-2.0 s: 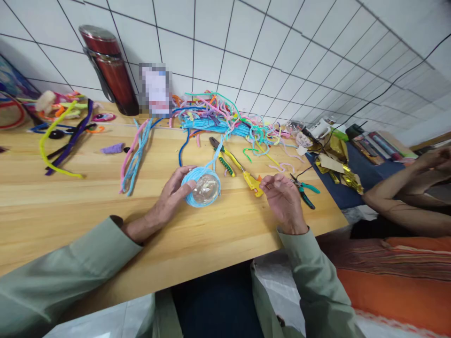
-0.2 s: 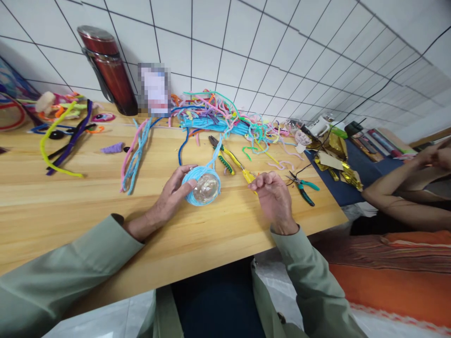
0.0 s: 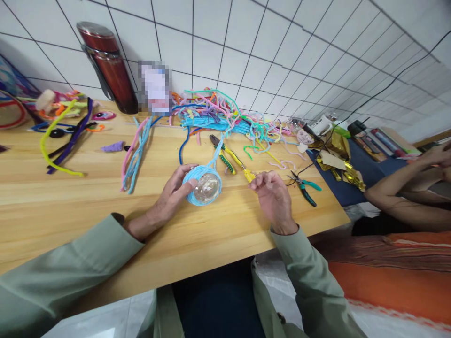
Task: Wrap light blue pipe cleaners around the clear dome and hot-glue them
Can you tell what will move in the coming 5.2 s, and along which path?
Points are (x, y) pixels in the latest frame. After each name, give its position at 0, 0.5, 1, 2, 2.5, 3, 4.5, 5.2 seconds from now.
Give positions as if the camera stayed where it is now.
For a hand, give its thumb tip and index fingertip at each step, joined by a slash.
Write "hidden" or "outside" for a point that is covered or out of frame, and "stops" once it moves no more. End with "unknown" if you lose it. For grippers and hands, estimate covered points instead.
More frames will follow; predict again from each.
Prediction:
right hand: (263, 183)/(269, 185) (256, 183)/(261, 185) (251, 183)/(256, 183) (247, 182)/(250, 183) (248, 183)/(251, 184) (249, 187)/(254, 188) (248, 189)/(253, 188) (246, 189)/(251, 190)

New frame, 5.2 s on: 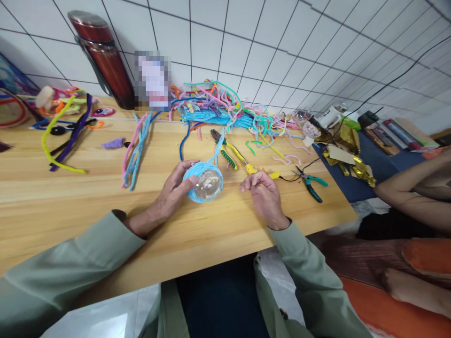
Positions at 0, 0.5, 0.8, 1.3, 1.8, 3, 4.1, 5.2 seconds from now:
yellow hot glue gun: (252, 171) (252, 171) (258, 179) (240, 164) (216, 169) (221, 174) (225, 172) (228, 175)
right hand: (248, 185)/(254, 186) (274, 181)/(262, 173) (270, 180)/(262, 171) (244, 178)/(243, 174) (234, 186)/(231, 184) (229, 190)/(231, 190) (229, 188)/(231, 188) (229, 189)/(233, 191)

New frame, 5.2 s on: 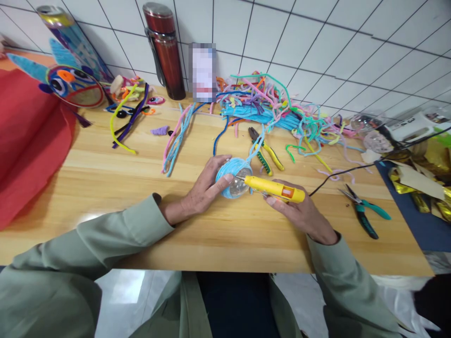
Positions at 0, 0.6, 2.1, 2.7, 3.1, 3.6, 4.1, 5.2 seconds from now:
yellow hot glue gun: (274, 189) (275, 189) (314, 172) (298, 183) stops
left hand: (231, 176)/(233, 160) (231, 177)/(233, 160) (231, 178)/(233, 160) (233, 179)/(235, 161) (235, 183)/(238, 163) (235, 185)/(239, 165) (236, 185)/(239, 164) (239, 191)/(240, 164)
right hand: (263, 198)/(265, 200) (264, 199)/(265, 199) (309, 181)/(307, 172) (282, 180)/(278, 174) (244, 169)/(247, 169) (249, 174)/(249, 164) (240, 176)/(245, 175) (242, 176)/(254, 182)

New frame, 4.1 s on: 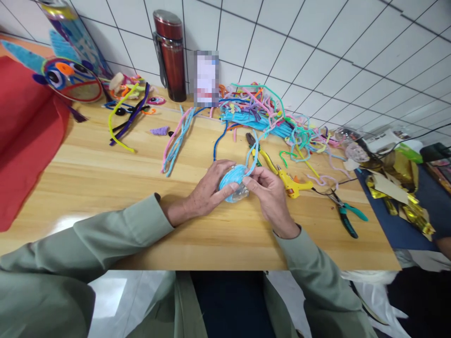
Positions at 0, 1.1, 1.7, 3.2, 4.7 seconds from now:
left hand: (236, 187)/(239, 167) (238, 193)/(240, 167) stops
right hand: (240, 178)/(245, 177) (242, 178)/(252, 184) (246, 178)/(251, 180) (251, 179)/(248, 168) (245, 181)/(247, 184)

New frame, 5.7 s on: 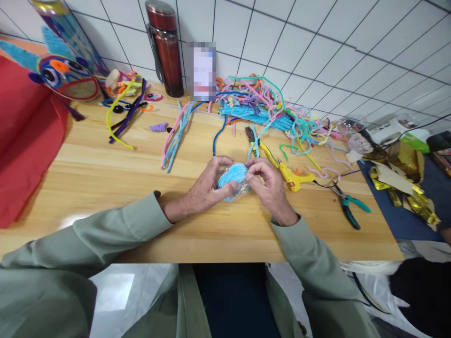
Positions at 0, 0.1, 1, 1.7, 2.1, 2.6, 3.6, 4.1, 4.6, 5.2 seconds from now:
loose light blue pipe cleaner: (256, 144) (256, 143) (257, 146) (274, 142) (283, 145) (291, 147) (271, 142) (291, 162) stops
left hand: (237, 183)/(233, 164) (237, 184)/(237, 165) (237, 188)/(242, 168) (238, 186)/(241, 166) (239, 183)/(239, 167) (241, 181)/(235, 168) (232, 180)/(228, 160) (235, 173)/(229, 159) (236, 175)/(231, 161) (234, 178)/(233, 160)
right hand: (245, 175)/(248, 177) (245, 174)/(248, 177) (246, 174)/(248, 177) (243, 177)/(247, 177) (241, 180)/(245, 180) (248, 175)/(247, 174) (248, 183)/(243, 173) (250, 176)/(250, 171) (237, 185)/(244, 165) (238, 185)/(245, 163)

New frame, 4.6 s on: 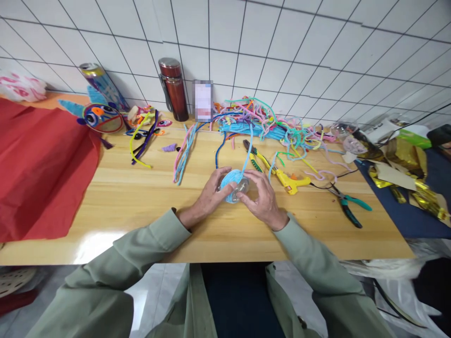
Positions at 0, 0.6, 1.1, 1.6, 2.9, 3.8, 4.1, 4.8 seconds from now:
yellow hot glue gun: (289, 182) (289, 182) (289, 182) (289, 182) (289, 182) (289, 182) (286, 182) (300, 179)
right hand: (237, 192)/(241, 174) (238, 192)/(241, 172) (238, 191)/(242, 171) (235, 197)/(241, 170) (247, 187)/(248, 170) (287, 185)/(287, 181) (300, 185)/(289, 176) (291, 183)/(293, 177)

